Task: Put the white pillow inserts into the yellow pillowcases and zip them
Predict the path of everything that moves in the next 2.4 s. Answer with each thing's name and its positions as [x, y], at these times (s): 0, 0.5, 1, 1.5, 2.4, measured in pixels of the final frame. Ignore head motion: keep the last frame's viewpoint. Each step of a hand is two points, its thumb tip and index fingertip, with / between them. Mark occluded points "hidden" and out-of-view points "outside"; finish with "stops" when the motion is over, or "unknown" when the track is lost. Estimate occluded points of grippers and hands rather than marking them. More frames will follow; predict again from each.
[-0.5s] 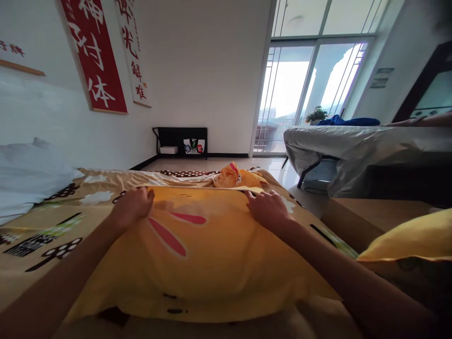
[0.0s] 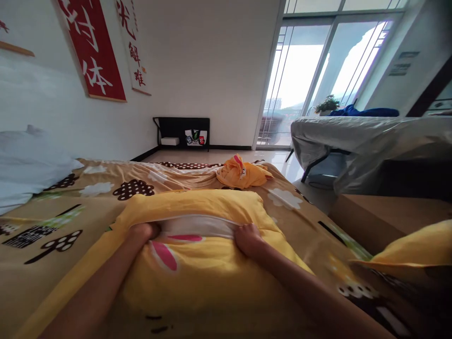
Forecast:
yellow rabbit pillowcase with white insert: [201, 264] [203, 258] [199, 248] [207, 243] [208, 245]
right hand: [240, 240]/[238, 243] [241, 230]/[242, 234] [236, 202]/[236, 197] [250, 203]/[253, 207] [251, 206]/[246, 207]

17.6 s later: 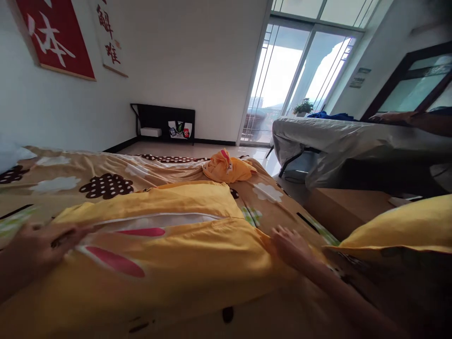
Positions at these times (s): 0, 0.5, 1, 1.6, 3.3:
yellow rabbit pillowcase with white insert: [162, 254] [169, 256] [169, 256] [169, 256] [222, 210]
left hand: [83, 234]/[91, 231] [114, 247]/[118, 231] unknown
right hand: [272, 239]/[267, 238] [220, 220]/[219, 208] [255, 216]/[250, 208] [247, 228]/[244, 217] [289, 21]/[299, 50]

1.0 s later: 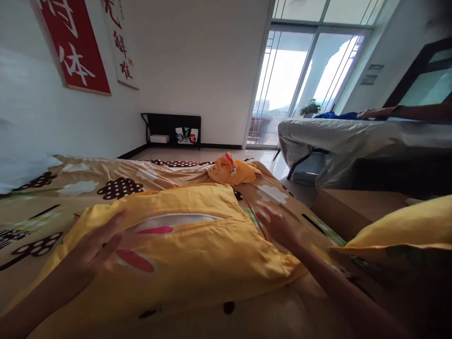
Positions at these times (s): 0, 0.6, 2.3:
yellow rabbit pillowcase with white insert: [177, 250] [177, 250] [213, 199]
right hand: [255, 215]/[251, 208] [249, 228]/[247, 218] [265, 49]/[280, 67]

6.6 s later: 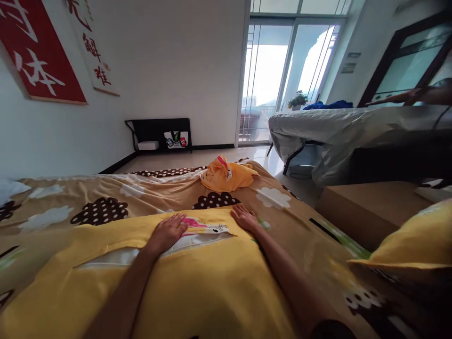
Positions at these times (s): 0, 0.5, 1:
right hand: [233, 212]/[234, 207] [231, 316]/[223, 276] unknown

